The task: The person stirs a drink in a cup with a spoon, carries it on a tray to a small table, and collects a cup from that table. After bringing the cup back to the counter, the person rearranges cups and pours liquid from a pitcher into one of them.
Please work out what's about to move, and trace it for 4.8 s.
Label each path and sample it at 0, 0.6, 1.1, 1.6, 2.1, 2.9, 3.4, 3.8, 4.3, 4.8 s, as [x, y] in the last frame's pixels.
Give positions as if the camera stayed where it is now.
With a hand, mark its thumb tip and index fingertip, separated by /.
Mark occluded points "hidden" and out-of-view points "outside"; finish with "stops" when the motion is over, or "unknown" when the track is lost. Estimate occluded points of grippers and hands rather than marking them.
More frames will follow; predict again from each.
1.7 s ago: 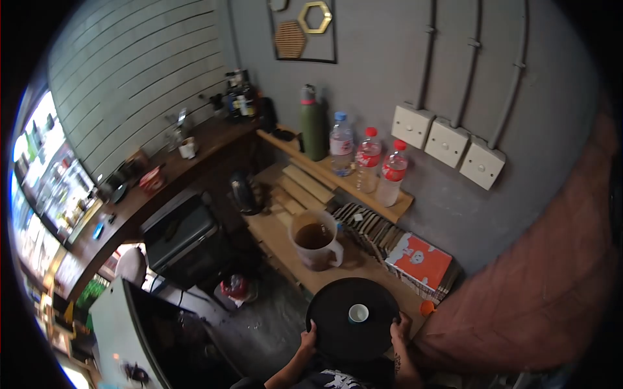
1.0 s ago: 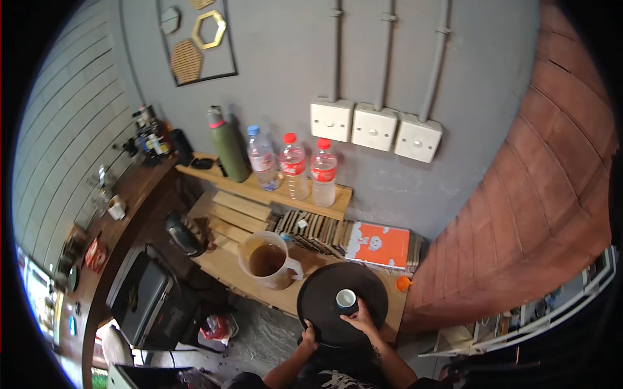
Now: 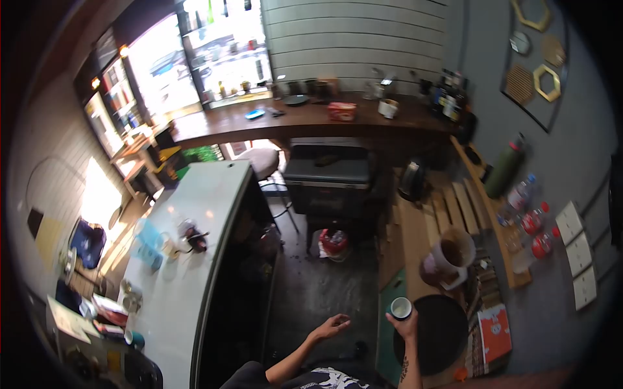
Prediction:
teal cup with white interior: [401, 309] [200, 322] [171, 337] [155, 344] [146, 344] stops
wide beige mug: [129, 302] [129, 302] [129, 302] [129, 302] [129, 302] [130, 307] [142, 314] stops
left hand: [350, 323]/[349, 317] [200, 335]/[188, 314] [176, 342]/[159, 332] [159, 342]/[144, 341] [150, 338]/[137, 343] [148, 339]/[136, 346] [147, 339]/[135, 347] [152, 344]/[145, 351] [158, 325]/[153, 325] [156, 317]/[155, 316]
right hand: [387, 315]/[398, 304] [192, 335]/[186, 317] [170, 345]/[161, 333] [159, 345]/[148, 335] [146, 311]/[140, 301] [137, 313]/[141, 314] [152, 321]/[155, 320] [143, 302]/[144, 298] [140, 300]/[141, 299] [151, 297]/[154, 298]

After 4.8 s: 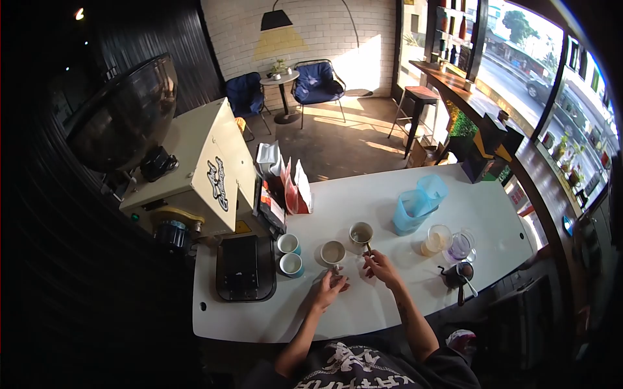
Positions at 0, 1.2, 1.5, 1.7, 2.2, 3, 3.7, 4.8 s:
teal cup with white interior: [291, 265] [291, 265] [291, 265] [291, 265] [295, 264] [330, 217] [333, 212] [334, 212]
teal cup with white interior: [288, 245] [288, 245] [288, 245] [288, 245] [289, 246] [355, 209] stops
wide beige mug: [333, 254] [352, 286] stops
olive-grey mug with dark handle: [361, 235] [379, 287] stops
left hand: [346, 278]/[343, 269] [353, 321]/[355, 305] [302, 283]/[290, 267] [303, 270]/[279, 252] [306, 266]/[281, 251] [340, 222]/[329, 204] [343, 219]/[336, 201] [343, 246]/[318, 214]
right hand: [365, 257]/[363, 256] [377, 311]/[381, 303] [378, 289]/[382, 279] [325, 259]/[320, 241] [298, 251]/[276, 242] [359, 220]/[352, 202] [355, 218]/[351, 202] [377, 238]/[386, 213]

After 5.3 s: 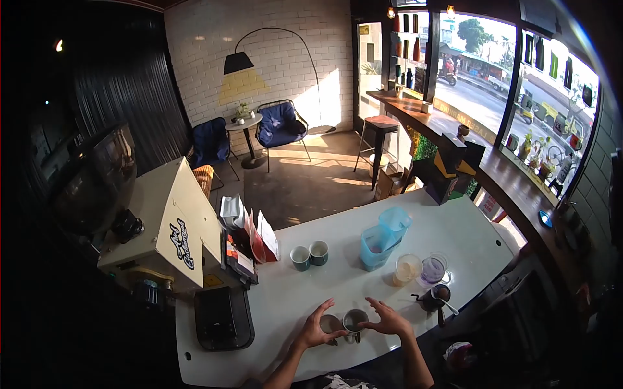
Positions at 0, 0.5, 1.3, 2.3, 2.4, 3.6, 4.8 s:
olive-grey mug with dark handle: [355, 321] [355, 321] [358, 323] [386, 306] [389, 305] [391, 296] [391, 296]
small glass pitcher of purple drink: [433, 268] [433, 268] [433, 268] [433, 268] [433, 268] [433, 268] [446, 270]
left hand: [346, 335]/[332, 299] [342, 343]/[338, 313] [347, 347]/[346, 310] [396, 317]/[386, 293] [400, 314]/[390, 290] [403, 302]/[392, 285] [403, 302]/[393, 284]
right hand: [359, 328]/[367, 298] [349, 337]/[358, 308] [373, 340]/[396, 310] [462, 303]/[465, 297] [461, 302]/[464, 296] [457, 285]/[458, 281] [460, 263]/[461, 275]

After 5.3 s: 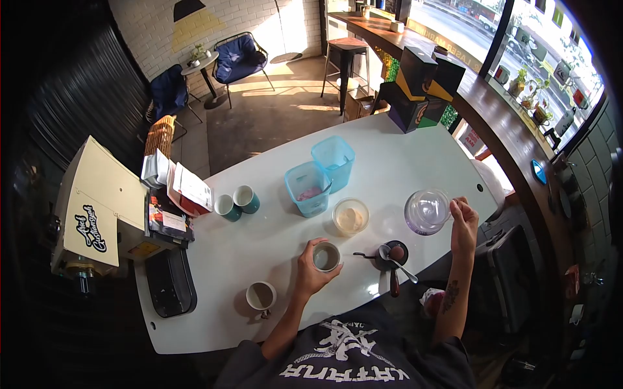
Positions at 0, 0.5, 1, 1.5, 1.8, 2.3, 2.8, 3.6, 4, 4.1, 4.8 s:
small glass pitcher of purple drink: [426, 211] [409, 214] [410, 225] [412, 221] [421, 217] [408, 220] stops
right hand: [451, 202]/[453, 217] [435, 211]/[443, 228] [434, 223]/[441, 238] [436, 215]/[435, 229] [445, 213]/[440, 214] [431, 214]/[428, 219] [427, 213]/[423, 218] [424, 215]/[421, 226] [423, 216]/[422, 229] stops

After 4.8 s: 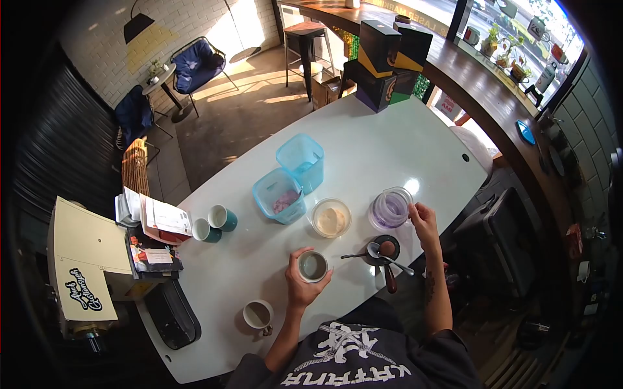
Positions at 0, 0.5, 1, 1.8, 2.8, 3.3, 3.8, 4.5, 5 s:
small glass pitcher of purple drink: [390, 209] [390, 209] [392, 208] [392, 208] [392, 208] [392, 208] [392, 208] [391, 208] [404, 207]
right hand: [410, 204]/[411, 218] [409, 205]/[411, 219] [412, 217]/[422, 208] [410, 265]/[416, 260] [394, 267]/[398, 268] [397, 264]/[401, 265] [413, 243]/[417, 238] [408, 217]/[411, 224] [422, 203]/[426, 214]

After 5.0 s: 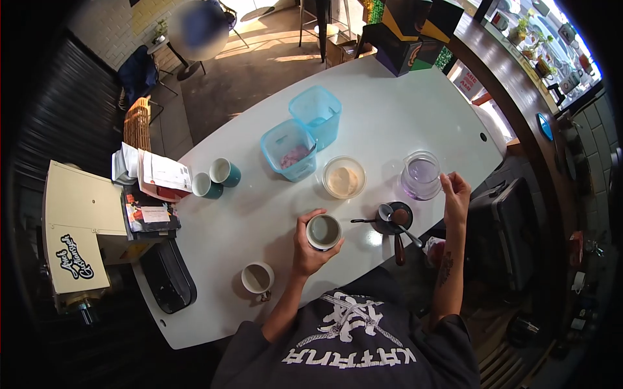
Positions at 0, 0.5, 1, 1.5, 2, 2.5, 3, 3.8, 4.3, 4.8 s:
olive-grey mug with dark handle: [323, 231] [326, 233] [329, 234] [328, 233] [326, 231] [322, 228] [321, 228] [320, 228] [318, 221] [313, 213]
small glass pitcher of purple drink: [422, 175] [408, 202] [361, 227] [357, 227] [357, 224] [353, 221] [351, 221] [355, 222] [388, 207] [415, 204]
left hand: [342, 239]/[320, 213] [344, 241]/[323, 214] [346, 244]/[326, 214] [346, 245]/[325, 213] [344, 242]/[322, 213] [341, 237]/[316, 211] [341, 237]/[317, 211] [342, 238]/[318, 211] [339, 232]/[317, 202] [338, 227]/[309, 194]
right hand: [441, 174]/[443, 186] [435, 199]/[445, 207] [372, 232]/[388, 232] [360, 237]/[376, 234] [362, 234]/[377, 229] [358, 230]/[373, 225] [354, 230]/[369, 225] [364, 217]/[379, 220] [414, 201]/[419, 212] [446, 198]/[453, 213]

